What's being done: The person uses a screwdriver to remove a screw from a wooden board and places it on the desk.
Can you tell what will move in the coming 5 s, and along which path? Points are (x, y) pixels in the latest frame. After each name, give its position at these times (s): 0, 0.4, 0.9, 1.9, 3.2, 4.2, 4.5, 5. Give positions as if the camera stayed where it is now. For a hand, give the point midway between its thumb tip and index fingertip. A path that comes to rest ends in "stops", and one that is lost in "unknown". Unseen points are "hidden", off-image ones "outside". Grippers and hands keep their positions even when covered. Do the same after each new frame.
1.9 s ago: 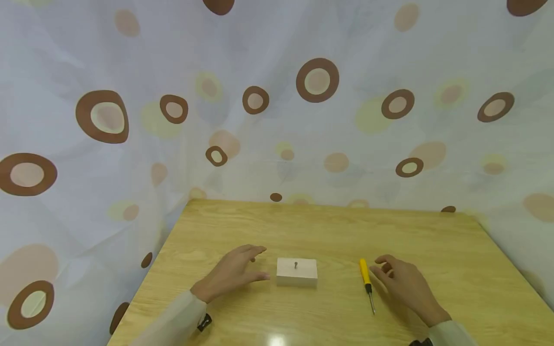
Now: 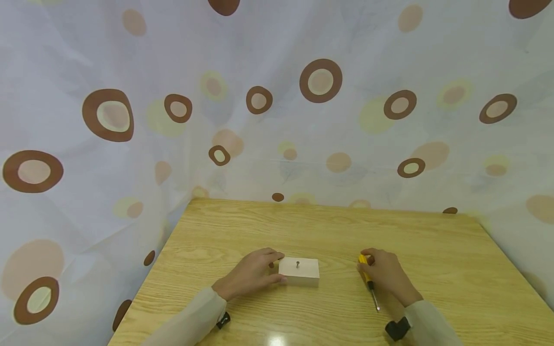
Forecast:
yellow-handled screwdriver: (369, 281) (366, 275) (360, 266) (340, 252) (314, 240) (301, 242) stops
right hand: (362, 255) (360, 249) (353, 240) (337, 229) (316, 221) (305, 224) (304, 227) (302, 227)

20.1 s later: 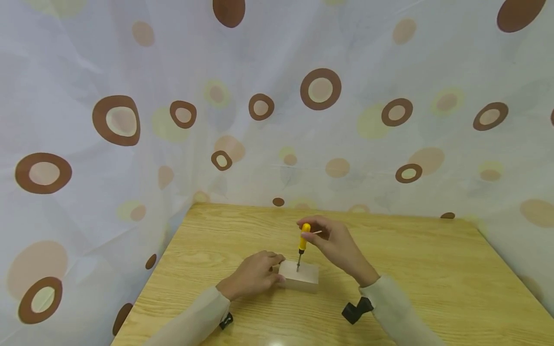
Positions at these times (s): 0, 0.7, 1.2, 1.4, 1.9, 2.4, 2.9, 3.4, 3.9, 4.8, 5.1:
yellow-handled screwdriver: (302, 245) (304, 246) (302, 245) (301, 247) (304, 245) (304, 246) (303, 244) (305, 244) (304, 242) (318, 241) (323, 244)
right hand: (306, 228) (308, 228) (306, 228) (305, 229) (305, 227) (306, 228) (307, 226) (306, 225) (310, 224) (323, 219) (327, 221)

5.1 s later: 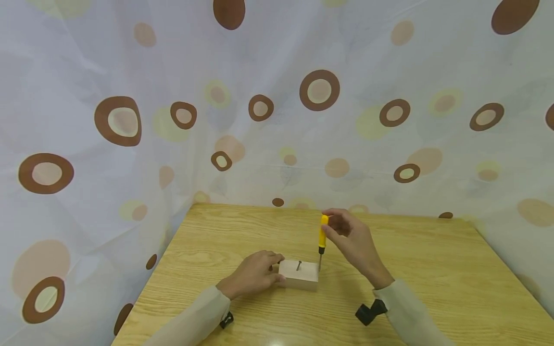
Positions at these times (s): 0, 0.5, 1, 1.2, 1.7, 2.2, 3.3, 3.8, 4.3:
yellow-handled screwdriver: (322, 243) (329, 248) (339, 253) (342, 255) (352, 261) (361, 267) (377, 280) (380, 284) (381, 286)
right hand: (326, 220) (333, 224) (341, 229) (345, 231) (353, 235) (362, 241) (374, 253) (376, 255) (375, 257)

